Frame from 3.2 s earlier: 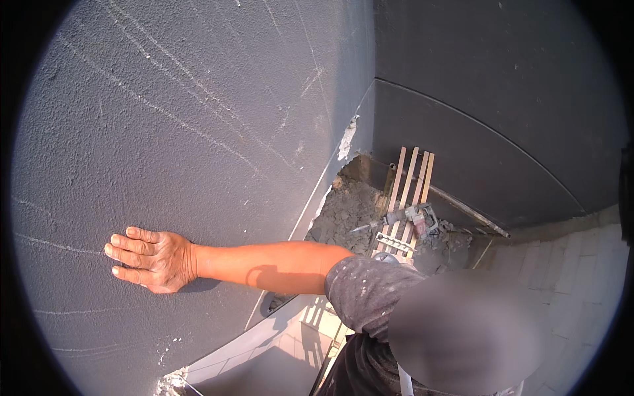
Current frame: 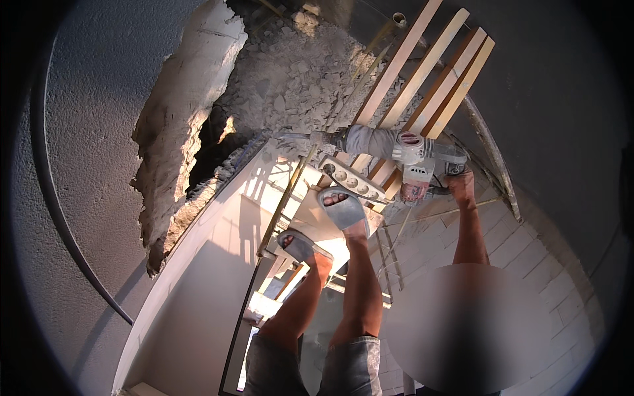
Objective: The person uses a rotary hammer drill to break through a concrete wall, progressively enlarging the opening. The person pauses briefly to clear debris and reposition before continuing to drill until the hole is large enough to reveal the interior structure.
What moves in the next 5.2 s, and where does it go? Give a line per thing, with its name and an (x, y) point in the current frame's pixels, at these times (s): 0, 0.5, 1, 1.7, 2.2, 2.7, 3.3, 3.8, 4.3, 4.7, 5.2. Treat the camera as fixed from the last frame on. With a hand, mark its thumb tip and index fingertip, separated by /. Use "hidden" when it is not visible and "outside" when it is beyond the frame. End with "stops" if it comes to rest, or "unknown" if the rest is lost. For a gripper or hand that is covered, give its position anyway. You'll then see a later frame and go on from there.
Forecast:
gray and red rotary hammer drill: (408, 156) (355, 156) (363, 279) (323, 356) (292, 392) outside (188, 382) (179, 373) (171, 372) stops
right hand: (444, 174)/(445, 164) (353, 199)/(359, 196) outside unknown

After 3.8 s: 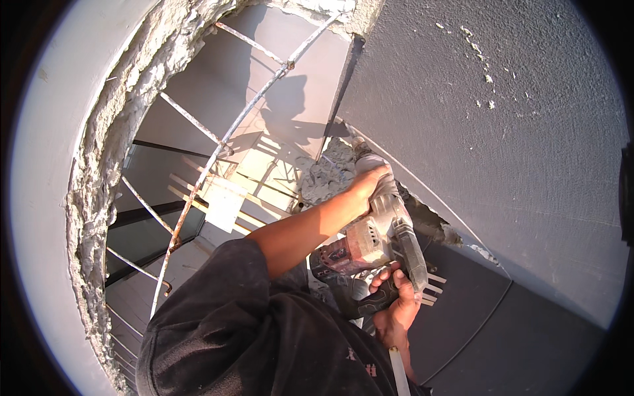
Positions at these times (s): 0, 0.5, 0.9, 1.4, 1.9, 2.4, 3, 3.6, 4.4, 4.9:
gray and red rotary hammer drill: (381, 230) (372, 214) (369, 214) (380, 218) (375, 231) (368, 236) (376, 269) (359, 258) (353, 261) (354, 260)
left hand: (389, 167)/(388, 176) (385, 156)/(384, 168) (382, 158)/(382, 167) (384, 160)/(387, 169) (375, 174)/(380, 181) (367, 186)/(372, 193) (386, 229)/(386, 233) (370, 224)/(370, 230) stops
right hand: (399, 273)/(397, 267) (386, 258)/(387, 252) (380, 256)/(383, 251) (393, 262)/(394, 255) (378, 280)/(380, 264) (366, 289)/(367, 278) (364, 311)/(362, 308) (344, 295)/(343, 295) (332, 299)/(335, 297) (333, 296)/(337, 295)

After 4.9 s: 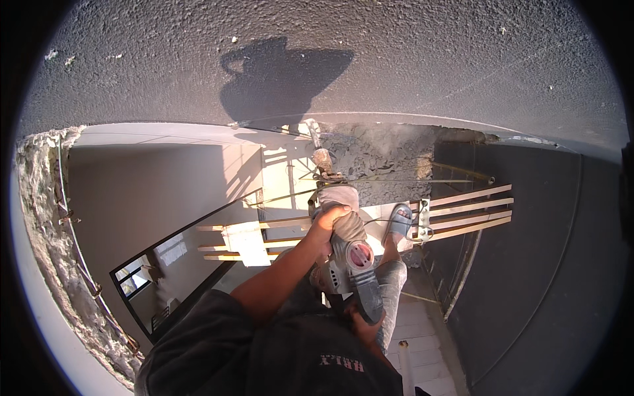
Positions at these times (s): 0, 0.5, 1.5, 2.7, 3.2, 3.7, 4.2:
gray and red rotary hammer drill: (352, 259) (353, 253) (352, 244) (352, 229) (345, 209) (360, 265) (357, 261)
left hand: (344, 209)/(354, 214) (345, 198)/(356, 205) (343, 187)/(353, 194) (340, 173)/(349, 180) (334, 157)/(343, 164) (349, 210)/(357, 215) (346, 208)/(348, 207)
right hand: (348, 310)/(354, 305) (351, 304)/(360, 297) (358, 298)/(356, 300) (356, 286)/(357, 285) (350, 265)/(348, 262) (367, 322)/(365, 317) (361, 319)/(361, 314)

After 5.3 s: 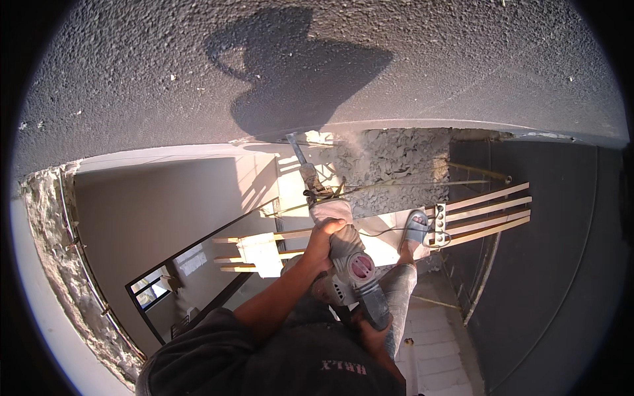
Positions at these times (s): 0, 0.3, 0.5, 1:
gray and red rotary hammer drill: (352, 269) (355, 267) (355, 263) (342, 238)
left hand: (341, 223)/(348, 225) (341, 218)/(348, 221) (341, 214)/(347, 217) (329, 185)/(337, 192)
right hand: (356, 320)/(368, 309) (361, 316)/(372, 308) (361, 313)/(370, 305) (352, 290)/(351, 285)

